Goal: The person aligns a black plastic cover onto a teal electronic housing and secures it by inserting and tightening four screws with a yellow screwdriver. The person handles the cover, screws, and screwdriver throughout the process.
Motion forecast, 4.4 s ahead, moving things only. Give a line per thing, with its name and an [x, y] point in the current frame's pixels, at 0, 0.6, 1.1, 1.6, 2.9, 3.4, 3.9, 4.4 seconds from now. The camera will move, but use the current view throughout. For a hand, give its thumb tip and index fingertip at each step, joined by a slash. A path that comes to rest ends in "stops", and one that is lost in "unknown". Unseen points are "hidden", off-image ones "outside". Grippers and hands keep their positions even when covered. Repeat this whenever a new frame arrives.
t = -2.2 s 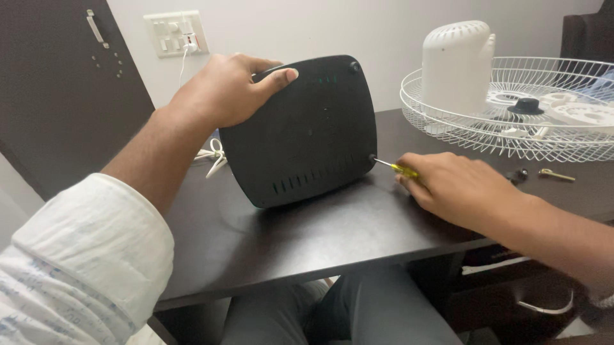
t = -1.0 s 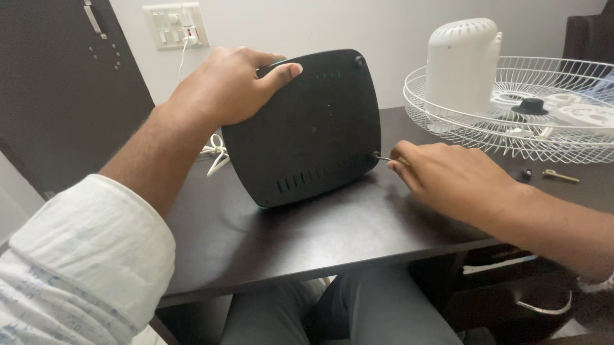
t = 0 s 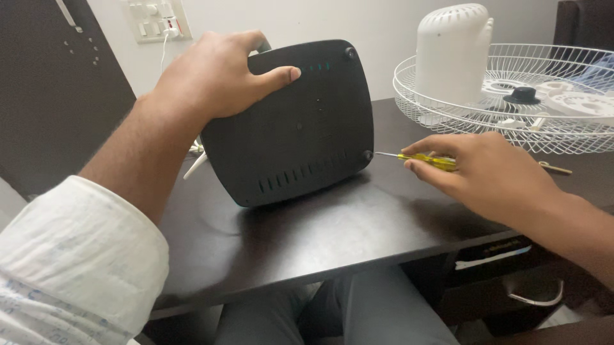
yellow screwdriver: [417, 159] [410, 161] [404, 165] [386, 155] [390, 150] [390, 156] [387, 152] [382, 147]
black rubber foot with screw: [367, 154] [369, 154] [367, 154] [363, 150] [362, 146] [359, 150] [355, 144] [357, 142]
right hand: [413, 170]/[413, 161] [399, 171]/[403, 158] [399, 174]/[396, 153] [390, 154]/[390, 160] [398, 162]/[401, 151] [390, 148]/[384, 164] [383, 158]/[391, 154] [380, 140]/[378, 159]

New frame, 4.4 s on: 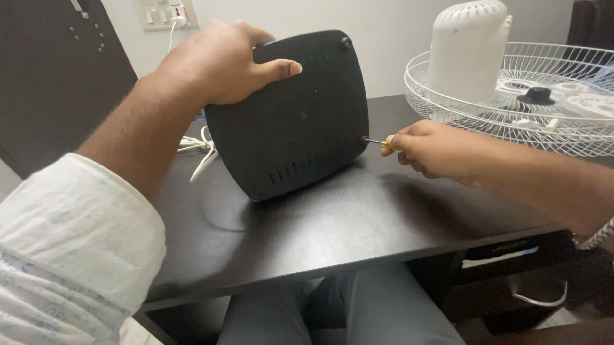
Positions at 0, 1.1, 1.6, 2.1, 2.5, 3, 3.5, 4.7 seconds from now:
black and teal fan base: [289, 116] [296, 117] [294, 117] [292, 123] [284, 125] [290, 122] [286, 129] [286, 129]
yellow screwdriver: [389, 145] [391, 126] [392, 130] [510, 122] [527, 147] [529, 150] [491, 128] [297, 57]
black rubber foot with screw: hidden [520, 175] [520, 175] [520, 175] [520, 175] [513, 175] [465, 151] [243, 88]
black rubber foot with screw: [365, 139] [373, 152] [373, 156] [369, 163] stops
left hand: [296, 74]/[267, 48] [296, 80]/[268, 40] [293, 81]/[266, 40] [294, 88]/[265, 42] [295, 58]/[283, 17] [293, 36]/outside [250, 34]/[243, 13] [227, 127]/[211, 98]
right hand: [387, 138]/[384, 157] [374, 162]/[387, 143] [376, 161]/[386, 147] [481, 148]/[487, 139] [509, 167]/[515, 169] [508, 179]/[512, 176] [468, 160]/[472, 158] [261, 87]/[261, 80]

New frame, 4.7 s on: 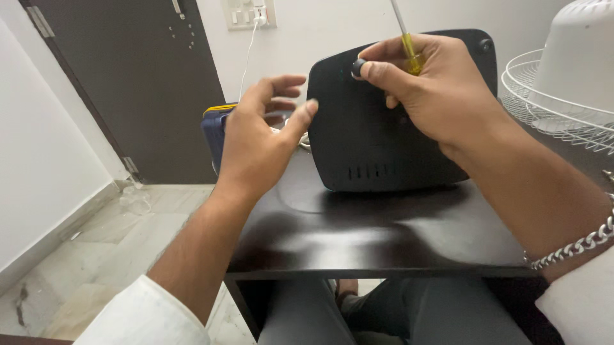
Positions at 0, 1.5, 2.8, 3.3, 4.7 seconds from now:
yellow screwdriver: [407, 40] [397, 52] [392, 41] stops
black rubber foot with screw: [358, 69] [315, 74] [319, 71] stops
left hand: [319, 111]/[306, 80] [315, 86]/[312, 72] [317, 78]/[315, 72] [317, 75]/[314, 66] [329, 81]/[327, 62]
right hand: [362, 71]/[360, 64] [358, 79]/[350, 74] [370, 55]/[385, 42] [372, 58]/[379, 38] [394, 58]/[406, 35]

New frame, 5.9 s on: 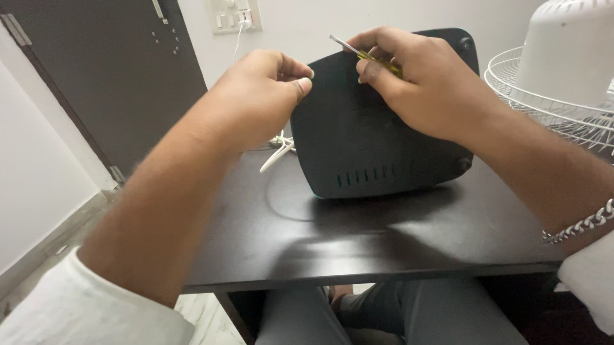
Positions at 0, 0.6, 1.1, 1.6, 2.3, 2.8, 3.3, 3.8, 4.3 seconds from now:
yellow screwdriver: [366, 58] [356, 56] [369, 65] [368, 65] [368, 66] [368, 61] [368, 63] [365, 57] [358, 88]
black rubber foot with screw: [310, 74] [292, 67] [295, 73] [298, 73] hidden hidden hidden hidden [302, 75]
left hand: [308, 83]/[307, 78] [282, 63]/[291, 65] [288, 74]/[296, 69] [292, 75]/[295, 72] [293, 71]/[292, 71] [299, 74]/[297, 73] [299, 70]/[295, 70] [302, 72]/[303, 67] [305, 80]/[305, 66]
right hand: [362, 66]/[355, 44] [359, 68]/[358, 24] [350, 79]/[369, 40] [352, 79]/[367, 40] [351, 80]/[362, 39] [350, 77]/[360, 38] [351, 78]/[360, 35] [387, 66]/[368, 46] [350, 100]/[350, 84]

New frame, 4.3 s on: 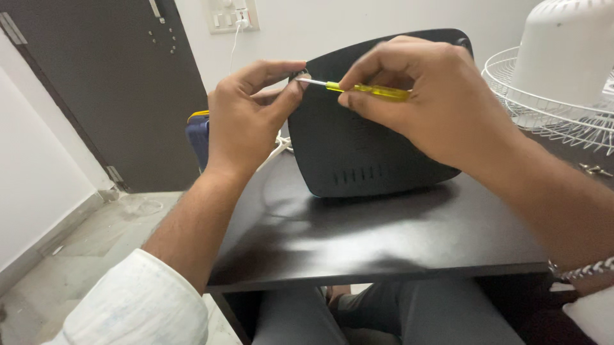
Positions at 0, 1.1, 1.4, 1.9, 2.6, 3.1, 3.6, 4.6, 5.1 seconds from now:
black and teal fan base: [378, 125] [370, 126] [364, 130] [351, 135] [368, 125] [369, 123] [363, 131] [368, 134] [373, 127]
yellow screwdriver: [355, 88] [352, 70] [342, 50] [320, 63] [323, 54] [330, 41] [305, 72] [325, 85] [309, 69]
right hand: [348, 100]/[347, 84] [335, 76]/[339, 55] [316, 57]/[333, 15] [325, 80]/[314, 20] [317, 69]/[317, 23] [322, 59]/[321, 25] [313, 84]/[297, 55] [309, 97]/[303, 68] [320, 73]/[317, 49]

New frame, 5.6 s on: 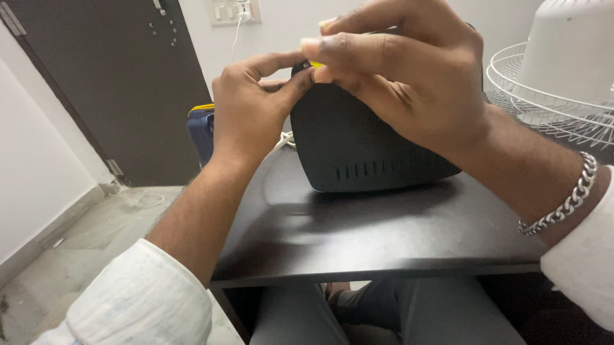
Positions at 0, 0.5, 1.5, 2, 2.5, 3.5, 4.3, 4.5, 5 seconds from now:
black and teal fan base: [376, 123] [382, 116] [384, 112] [377, 123] [361, 141] [387, 100] [372, 126] [360, 137] [364, 135]
yellow screwdriver: [317, 65] [331, 36] [325, 45] hidden hidden [315, 81] [316, 64] [329, 61] [323, 73]
right hand: [321, 77]/[319, 46] [349, 47]/[336, 11] [333, 64]/[331, 42] [327, 88]/[326, 59] [321, 105]/[314, 74] [310, 117]/[298, 101] [324, 80]/[316, 47] [331, 78]/[321, 35] [317, 87]/[307, 48]

